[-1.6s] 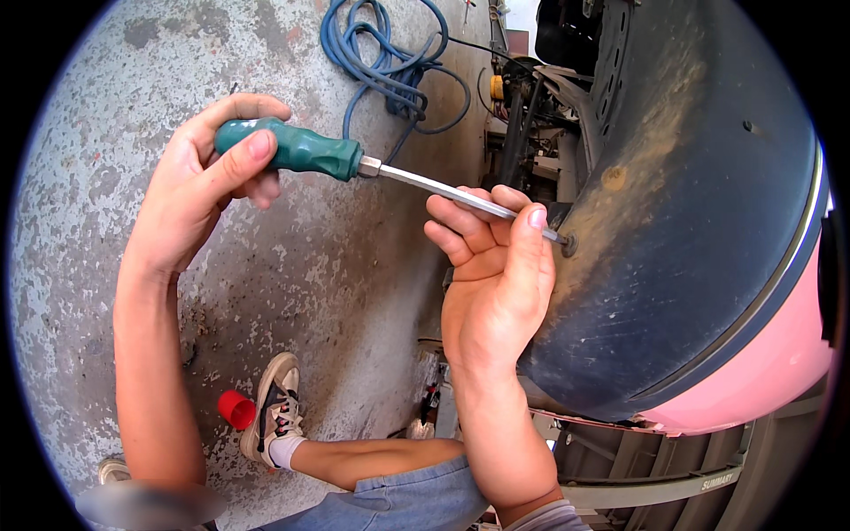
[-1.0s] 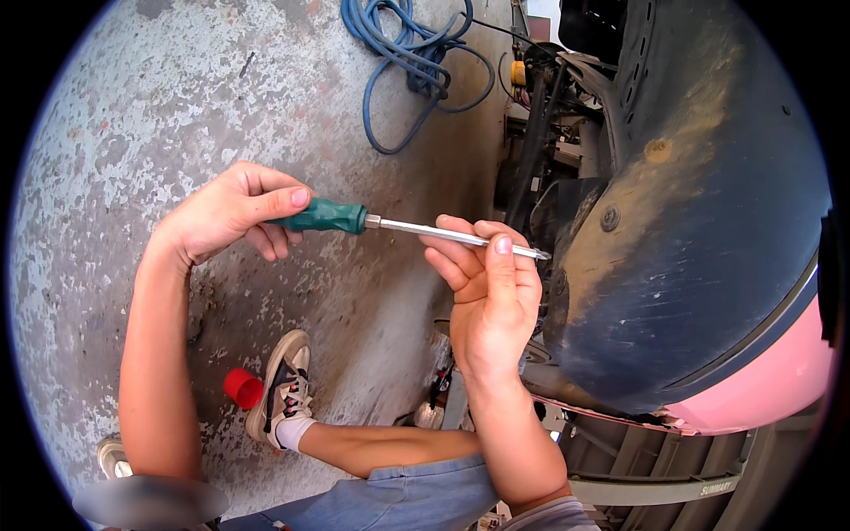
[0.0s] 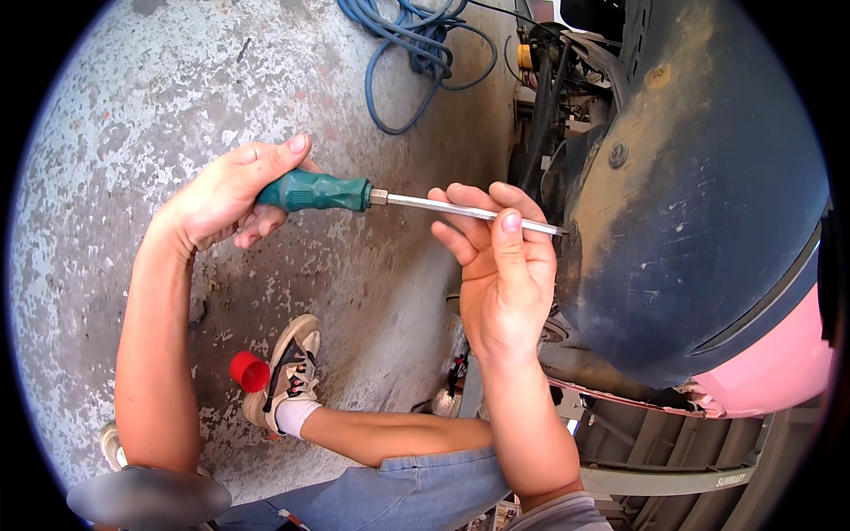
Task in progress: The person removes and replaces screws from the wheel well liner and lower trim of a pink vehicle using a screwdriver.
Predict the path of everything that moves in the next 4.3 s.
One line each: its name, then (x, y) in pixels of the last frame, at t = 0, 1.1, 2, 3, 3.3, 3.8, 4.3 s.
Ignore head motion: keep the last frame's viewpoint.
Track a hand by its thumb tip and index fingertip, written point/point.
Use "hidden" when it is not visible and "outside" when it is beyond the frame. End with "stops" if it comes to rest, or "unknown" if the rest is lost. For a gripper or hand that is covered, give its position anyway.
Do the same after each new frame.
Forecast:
green-handled screwdriver: (396, 199) (399, 197) (402, 214) (400, 220) (401, 219) (397, 207) (397, 215)
left hand: (303, 137)/(307, 194) (307, 133)/(324, 158) (309, 156)/(325, 192) (310, 176)/(319, 213) (316, 179)/(325, 206) (288, 165)/(303, 220) (308, 176)/(318, 209)

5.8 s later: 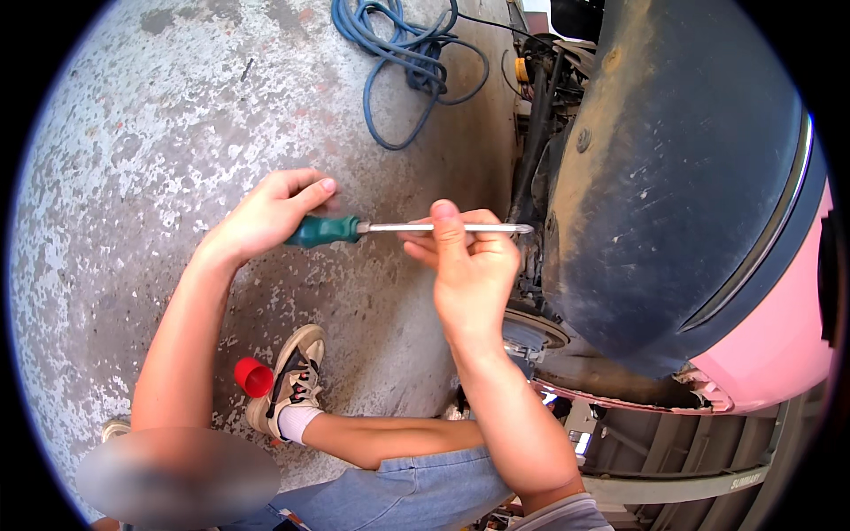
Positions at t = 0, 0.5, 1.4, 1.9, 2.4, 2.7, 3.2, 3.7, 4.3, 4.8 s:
green-handled screwdriver: (381, 227) (372, 277) (383, 295) (382, 294) (376, 299) (380, 295) (378, 297) (390, 305) (385, 291) (343, 271)
left hand: (336, 186)/(336, 194) (529, 241)/(536, 216) (547, 206)/(536, 231) (555, 199)/(542, 217) (541, 184)/(530, 238) (540, 197)/(528, 217) (527, 188)/(525, 240) (528, 190)/(522, 239) (259, 377)/(250, 365) (252, 357)/(254, 341)
right hand: (440, 204)/(433, 227) (414, 267)/(421, 234) (422, 272)/(419, 282) (418, 271)/(415, 276) (406, 284)/(409, 285) (406, 284)/(409, 282) (405, 290)/(410, 288) (421, 293)/(422, 294) (399, 268)/(402, 275) (355, 245)/(358, 254)

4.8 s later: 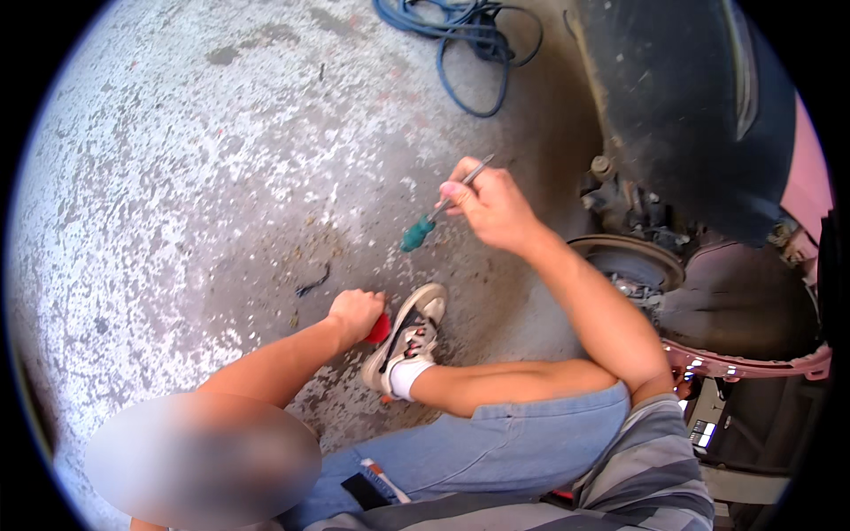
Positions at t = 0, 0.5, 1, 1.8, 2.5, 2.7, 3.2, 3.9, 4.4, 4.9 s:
green-handled screwdriver: (440, 210) (415, 132) (431, 103) (425, 57) (426, 53) (423, 54) (422, 46) (419, 43) stops
small red plastic cup: (377, 328) (281, 189) (275, 163) stops
left hand: (369, 318)/(371, 304) (295, 158)/(287, 146) (365, 109)/(377, 138) (372, 91)/(354, 73) (342, 65)/(361, 74) (330, 54)/(361, 84) (331, 48)/(360, 66) (323, 45)/(348, 82) (317, 46)/(337, 83) (319, 50)/(339, 80)
right hand: (446, 185)/(452, 194) (460, 75)/(455, 105) (500, 43)/(482, 65) (523, 20)/(494, 31) (502, 20)/(492, 30) (499, 19)/(493, 39) (500, 17)/(488, 26) (508, 14)/(488, 24) (510, 11)/(489, 32) (527, 9)/(495, 28)

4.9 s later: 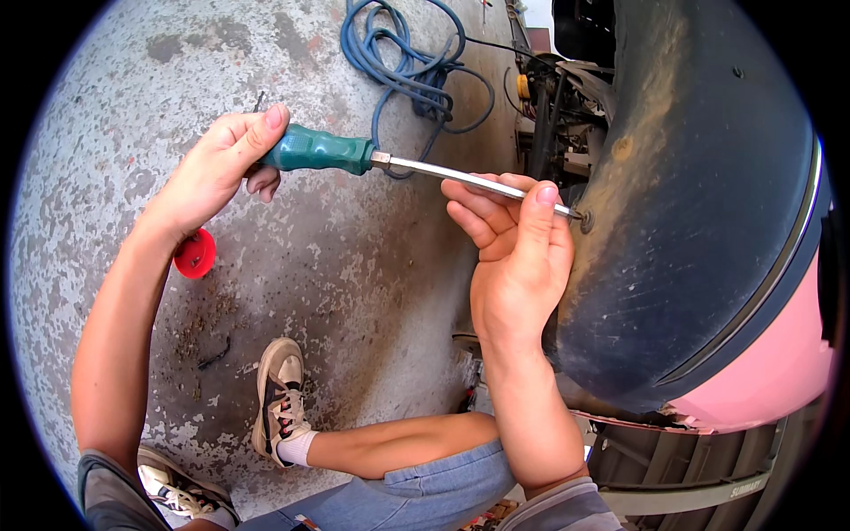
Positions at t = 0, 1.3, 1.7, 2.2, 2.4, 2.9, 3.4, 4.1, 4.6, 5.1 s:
left hand: (283, 115)/(290, 153) (295, 107)/(303, 162) (300, 109)/(275, 179) (300, 112)/(316, 147) (297, 121)/(310, 163) (305, 106)/(309, 167) (302, 100)/(284, 177) (316, 90)/(308, 141) (316, 108)/(321, 123) (313, 100)/(303, 161)
right hand: (553, 186)/(503, 179) (534, 185)/(508, 179) (534, 183)/(501, 188) (513, 175)/(485, 169) (522, 168)/(486, 184) (523, 172)/(487, 170) (521, 160)/(479, 190) (536, 163)/(479, 181) (529, 164)/(493, 175) (536, 162)/(484, 191)

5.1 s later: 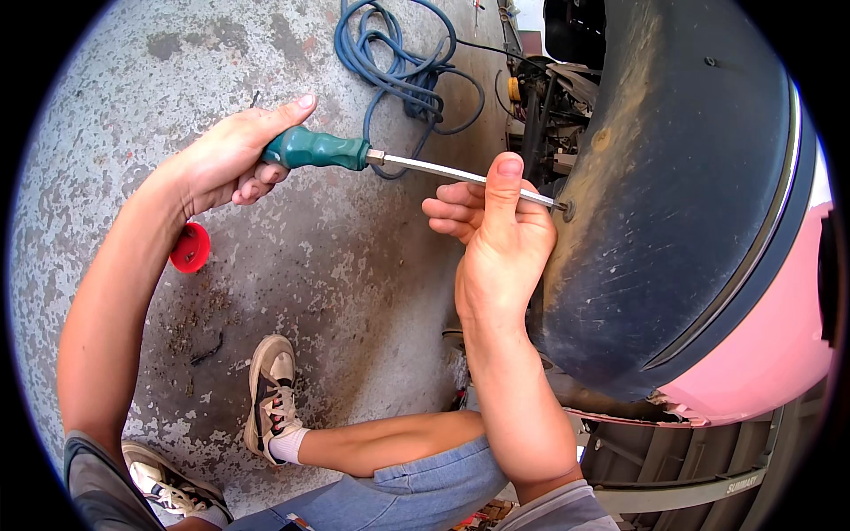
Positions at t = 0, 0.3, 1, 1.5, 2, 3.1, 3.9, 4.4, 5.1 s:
left hand: (308, 98)/(296, 156) (311, 103)/(303, 152) (312, 93)/(294, 151) (306, 125)/(308, 130) (307, 92)/(305, 134) (302, 129)/(305, 123) (306, 122)/(312, 125) (301, 96)/(305, 130) (310, 96)/(317, 120)
right hand: (518, 155)/(470, 184) (523, 157)/(466, 189) (513, 162)/(479, 168) (519, 161)/(482, 168) (515, 166)/(485, 164) (529, 163)/(483, 172) (542, 169)/(488, 170) (545, 171)/(493, 168) (537, 175)/(501, 165)

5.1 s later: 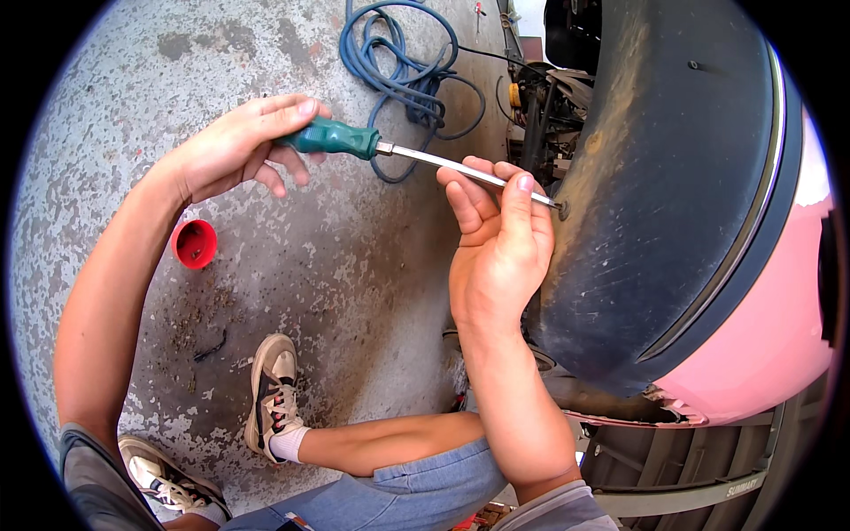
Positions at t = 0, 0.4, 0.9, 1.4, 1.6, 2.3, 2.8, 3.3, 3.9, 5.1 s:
green-handled screwdriver: (405, 151) (400, 164) (401, 155) (400, 155) (368, 230) (410, 309) (354, 255) (302, 201) (364, 149) (392, 165)
left hand: (317, 99)/(323, 122) (310, 112)/(302, 162) (305, 96)/(290, 154) (312, 130)/(319, 138) (395, 140)/(400, 124) (544, 201)/(536, 195) (515, 188)/(531, 155) (526, 171)/(541, 165) (228, 194)/(215, 137) (286, 147)/(276, 128)
right hand: (533, 175)/(498, 166) (542, 176)/(496, 172) (548, 179)/(504, 171) (543, 178)/(500, 173) (489, 209)/(451, 211) (494, 226)/(463, 239) (379, 184)/(373, 175) (349, 115)/(326, 138) (555, 155)/(498, 134) (551, 186)/(524, 167)

